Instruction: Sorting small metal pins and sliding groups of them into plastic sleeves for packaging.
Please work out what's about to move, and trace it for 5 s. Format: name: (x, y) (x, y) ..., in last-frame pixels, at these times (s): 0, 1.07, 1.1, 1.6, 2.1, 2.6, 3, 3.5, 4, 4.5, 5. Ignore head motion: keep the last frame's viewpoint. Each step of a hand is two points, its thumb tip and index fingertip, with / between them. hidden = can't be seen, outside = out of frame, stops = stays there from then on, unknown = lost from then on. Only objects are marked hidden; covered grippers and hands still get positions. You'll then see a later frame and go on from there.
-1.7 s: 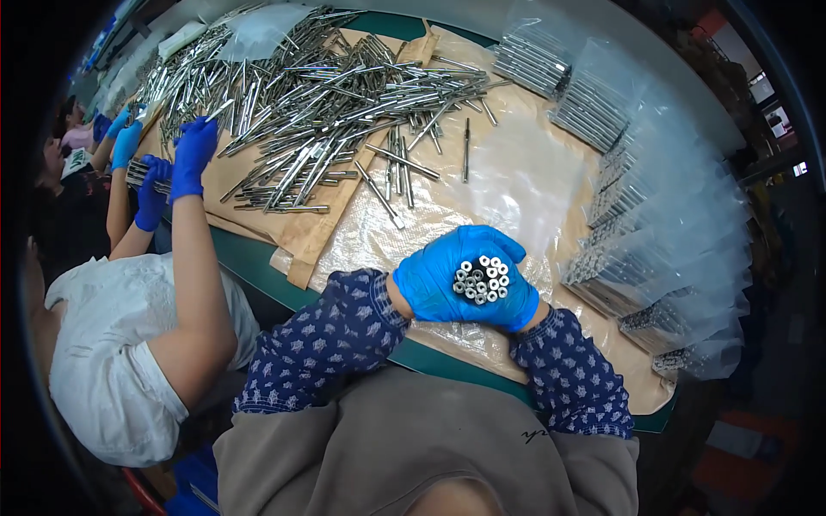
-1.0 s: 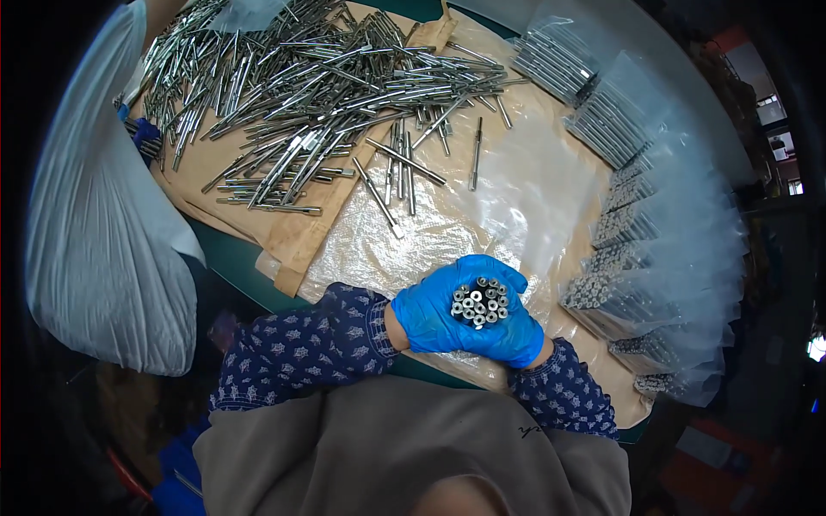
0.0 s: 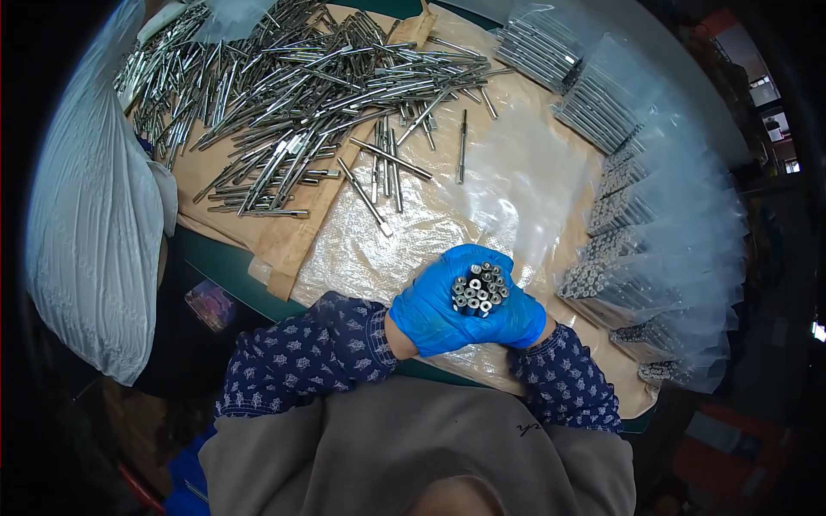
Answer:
bundle of metal pins: (479, 290) (488, 319) (492, 304) (489, 289) (489, 287) (491, 275) (459, 242) (423, 232) (428, 234) (417, 226) (406, 218)
left hand: (497, 305)/(504, 267) (466, 307)/(491, 285) (469, 303)/(491, 275) (478, 316)/(509, 275) (473, 314)/(503, 274) (485, 300)/(510, 270) (473, 259)/(483, 247) (439, 210)/(464, 179) (398, 187)/(470, 179) unknown
right hand: (455, 332)/(448, 272) (501, 313)/(479, 302) (525, 297)/(495, 270) (456, 322)/(446, 280) (446, 307)/(455, 266) (471, 292)/(466, 259) (500, 261)/(499, 239) (505, 263)/(501, 238) (546, 258)/(517, 215) (526, 280)/(500, 224) (527, 301)/(494, 221)

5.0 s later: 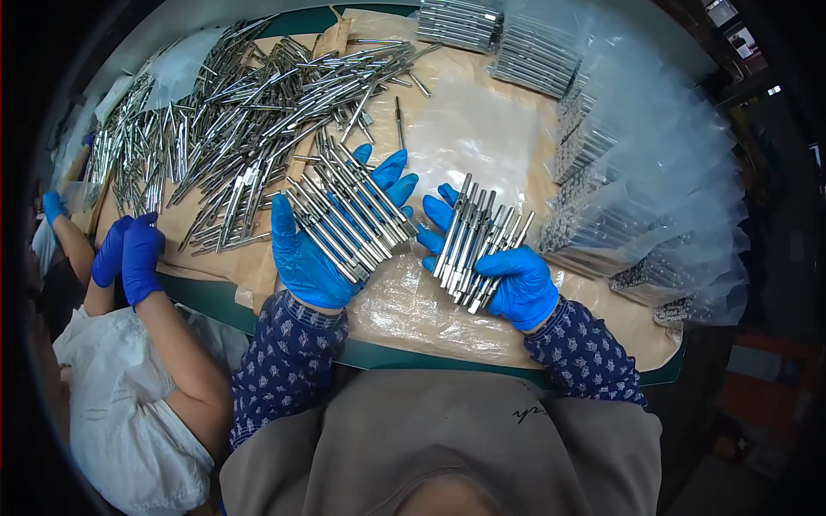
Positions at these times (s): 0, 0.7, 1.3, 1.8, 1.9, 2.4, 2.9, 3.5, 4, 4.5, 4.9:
bundle of metal pins: (350, 213) (337, 212) (350, 222) (343, 222) (341, 225) (346, 228) (341, 232) (353, 220) (348, 227) (344, 234) (340, 240)
left hand: (269, 192)/(368, 150) (241, 202)/(361, 140) (273, 189)/(376, 151) (253, 208)/(367, 155) (248, 213)/(370, 157) (276, 201)/(377, 161) (246, 225)/(377, 163) (268, 214)/(376, 165) unknown
right hand: (490, 264)/(445, 193) (558, 203)/(444, 195) (549, 197)/(450, 194) (545, 199)/(450, 196) stops

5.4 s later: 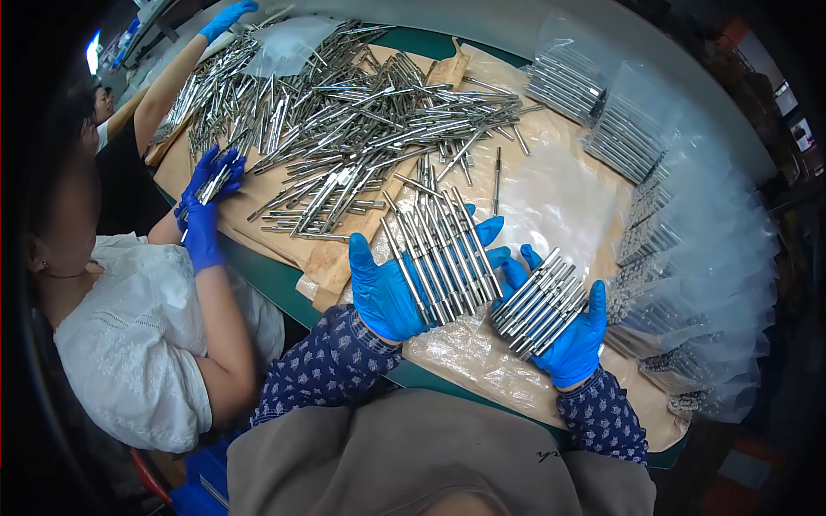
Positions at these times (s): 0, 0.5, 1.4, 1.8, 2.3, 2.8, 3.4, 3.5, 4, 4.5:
bundle of metal pins: (441, 257) (429, 263) (418, 256) (413, 253) (416, 254) (416, 254) (419, 255) (420, 255) (424, 255) (428, 264)
small bunch of metal pins: (541, 303) (561, 306) (540, 306) (553, 315) (534, 303) (557, 321) (536, 306) stops
left hand: (353, 227)/(472, 206) (373, 221)/(471, 210) unknown
right hand: (607, 276)/(529, 253) (626, 281)/(544, 247) (618, 281)/(514, 253) (638, 291)/(521, 254) (618, 284)/(518, 254) (637, 291)/(517, 255) (613, 282)/(515, 256) stops

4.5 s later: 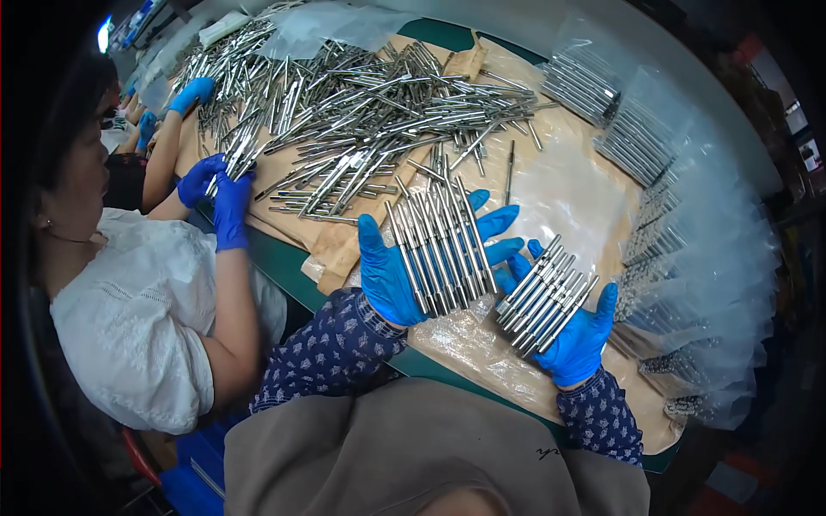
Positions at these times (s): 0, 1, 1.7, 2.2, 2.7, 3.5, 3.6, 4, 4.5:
bundle of metal pins: (440, 248) (436, 250) (458, 242) (440, 247) (438, 248) (441, 246) (444, 248) (451, 255) (457, 283)
small bunch of metal pins: (545, 298) (548, 294) (547, 294) (548, 294) (556, 305) (582, 308) (561, 304) (594, 314) hidden
left hand: (352, 206)/(487, 193) (367, 203)/(491, 195) (383, 198)/(488, 196) (372, 204)/(490, 198) (374, 202)/(487, 194) (381, 193)/(486, 192) unknown
right hand: (621, 281)/(538, 247) (623, 278)/(542, 246) (620, 277)/(541, 245) (620, 279)/(541, 247) (634, 287)/(543, 244) (554, 297)/(556, 272) (530, 301)/(532, 284) (542, 297)/(540, 282) (455, 297)/(423, 279)

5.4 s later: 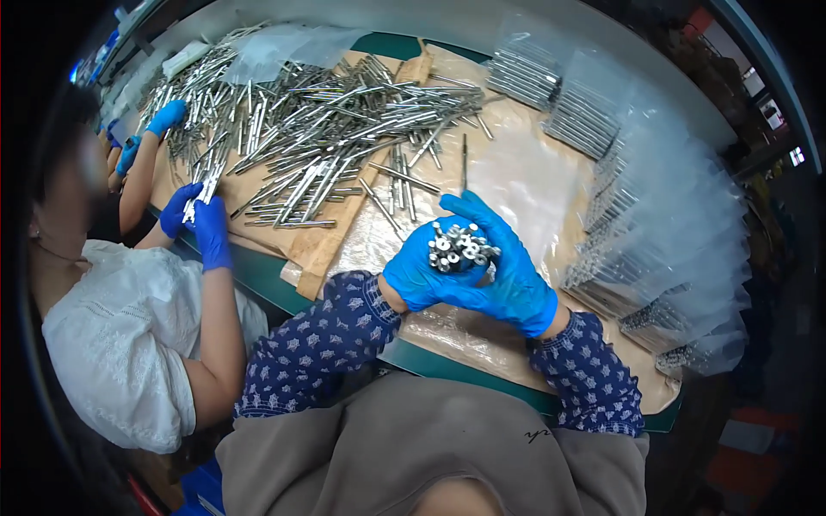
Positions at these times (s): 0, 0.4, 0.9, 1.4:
bundle of metal pins: (461, 249) (484, 273) (492, 271) (492, 260)
left hand: (480, 275)/(487, 239) (476, 298)/(496, 261) (493, 314)/(517, 219) (514, 257)/(522, 225)
right hand: (442, 283)/(456, 208) (454, 291)/(443, 260) (461, 290)/(459, 260) (454, 266)/(461, 232)

